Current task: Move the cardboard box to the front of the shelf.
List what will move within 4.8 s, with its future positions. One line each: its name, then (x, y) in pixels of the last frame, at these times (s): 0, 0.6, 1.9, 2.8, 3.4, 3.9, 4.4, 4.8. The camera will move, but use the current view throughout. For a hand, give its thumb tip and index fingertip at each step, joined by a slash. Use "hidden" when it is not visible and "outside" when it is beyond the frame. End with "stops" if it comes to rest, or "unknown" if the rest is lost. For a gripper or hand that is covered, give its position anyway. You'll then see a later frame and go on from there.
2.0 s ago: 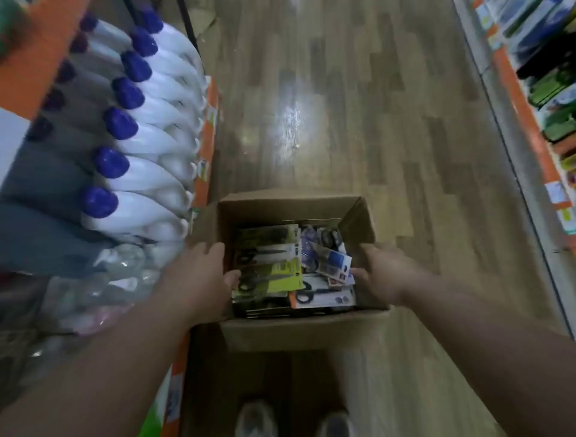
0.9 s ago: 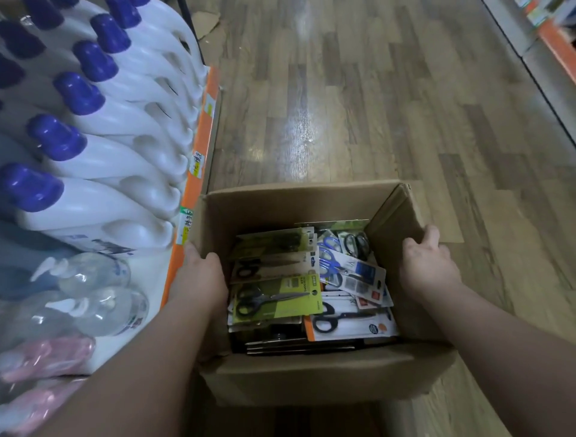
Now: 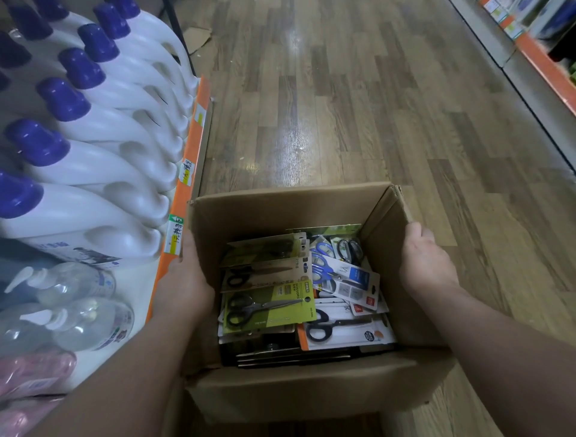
left hand: (198, 283)/(190, 228) (193, 285)/(180, 258) unknown

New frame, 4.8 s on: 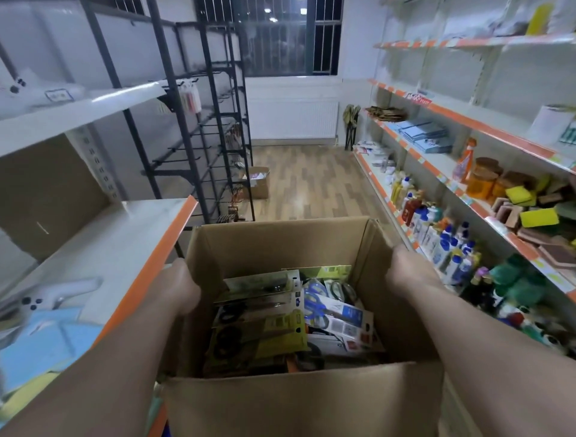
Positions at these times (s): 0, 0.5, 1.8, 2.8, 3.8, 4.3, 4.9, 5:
open cardboard box: (295, 324) (292, 286) (282, 199) (288, 172) (284, 149) (291, 140) (297, 134) (297, 134)
left hand: (184, 285)/(179, 269) (198, 253)/(195, 242) (223, 179)/(221, 172) (239, 157)/(238, 155) (243, 138)/(243, 136) (252, 130)/(251, 129) (260, 126)/(259, 125) (260, 126)/(259, 125)
right hand: (398, 272)/(395, 253) (379, 241)/(377, 225) (346, 173)/(345, 167) (339, 154)/(339, 148) (327, 134)/(327, 131) (328, 127)/(328, 123) (332, 123)/(331, 119) (331, 123)/(330, 118)

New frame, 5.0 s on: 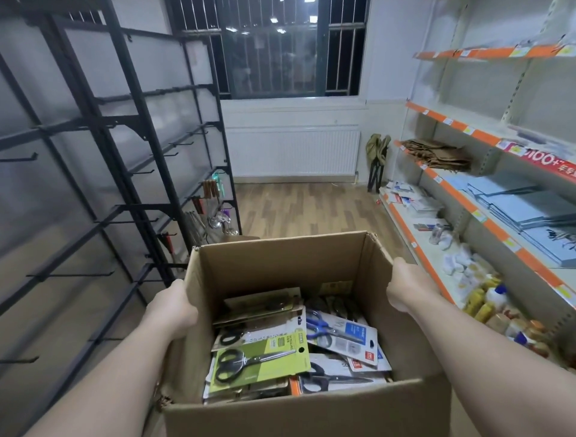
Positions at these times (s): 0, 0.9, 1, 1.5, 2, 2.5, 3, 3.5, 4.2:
open cardboard box: (296, 336) (274, 314) (271, 314) (263, 317) (255, 316) (245, 301) (222, 323) (206, 359) (222, 360)
left hand: (181, 306)/(183, 297) (179, 282)/(182, 273) (177, 283)/(180, 275) (172, 288)/(174, 280) (162, 297)/(162, 292) (141, 309)/(139, 303) (93, 374)/(90, 367) outside outside
right hand: (404, 289)/(398, 268) (372, 276)/(371, 263) (368, 276)/(369, 263) (358, 281)/(358, 267) (345, 273)/(345, 263) (317, 247)/(313, 240) (276, 250)/(271, 242) (252, 267)/(248, 258) (243, 267)/(229, 263)

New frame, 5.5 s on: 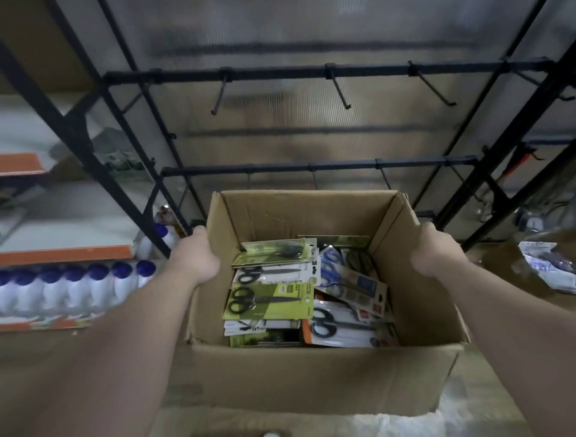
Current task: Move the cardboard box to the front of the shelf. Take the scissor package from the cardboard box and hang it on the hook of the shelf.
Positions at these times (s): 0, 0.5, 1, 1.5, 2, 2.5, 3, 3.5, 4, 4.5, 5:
open cardboard box: (315, 296) (317, 319) (312, 341) (304, 361) (301, 361) (303, 357) (301, 353) stops
left hand: (207, 256)/(207, 240) (222, 289)/(224, 274) (232, 326)/(232, 307) (237, 356)/(239, 335) (245, 356)/(243, 336) (250, 347)/(248, 329) (250, 342)/(247, 326) (268, 333)/(269, 317) (280, 347)/(279, 327) (284, 352)/(280, 331) (281, 351)/(280, 332)
right hand: (426, 256)/(426, 230) (413, 287)/(414, 266) (395, 316)/(394, 300) (375, 346)/(373, 332) (361, 346)/(361, 334) (360, 343)/(360, 329) (355, 338)/(355, 324) (322, 330)/(320, 320) (309, 341)/(309, 332) (304, 332)/(307, 323) (295, 332)/(293, 321)

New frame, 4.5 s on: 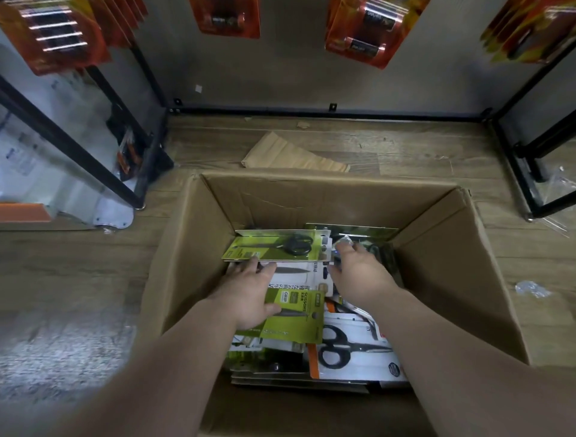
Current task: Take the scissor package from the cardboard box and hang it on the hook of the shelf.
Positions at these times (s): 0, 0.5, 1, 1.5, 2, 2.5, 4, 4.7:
bunch of green-and-white scissor packages: (276, 246) (276, 246) (271, 238) (269, 238) (267, 242) (287, 253) (324, 293) (317, 294)
left hand: (280, 304)/(274, 257) (273, 300)/(273, 261) (271, 284)/(269, 252) (267, 282)/(267, 248) (262, 276)/(267, 243) (269, 270)/(271, 244) (279, 252)/(286, 238) (271, 255)/(273, 244)
right hand: (330, 263)/(336, 244) (307, 262)/(305, 239) (307, 250)/(311, 231) (325, 253)/(304, 231) (332, 257)/(308, 228) (354, 254)/(323, 227) (357, 244)/(318, 222) (319, 242)/(321, 188)

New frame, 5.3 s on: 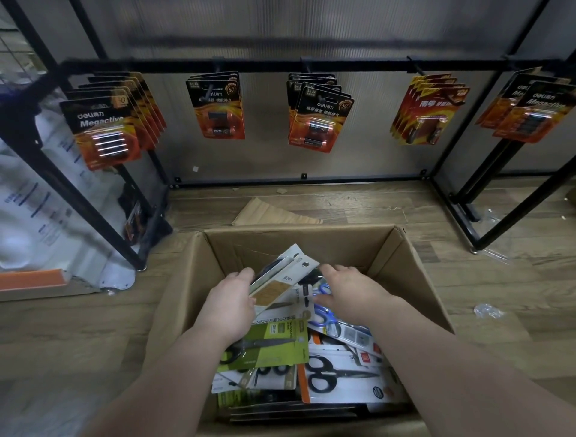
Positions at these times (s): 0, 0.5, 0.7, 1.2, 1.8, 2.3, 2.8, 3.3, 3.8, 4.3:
bunch of green-and-white scissor packages: (276, 280) (276, 277) (276, 274) (274, 272) (270, 214) outside hidden hidden hidden hidden
left hand: (251, 293)/(252, 290) (250, 290)/(252, 287) (251, 290)/(252, 285) (250, 288)/(249, 284) (230, 238)/(233, 228) outside unknown
right hand: (312, 294)/(318, 268) (309, 295)/(317, 266) (311, 295)/(320, 269) (312, 295)/(321, 268) (323, 259)/(332, 227) (387, 44)/(373, 24) unknown

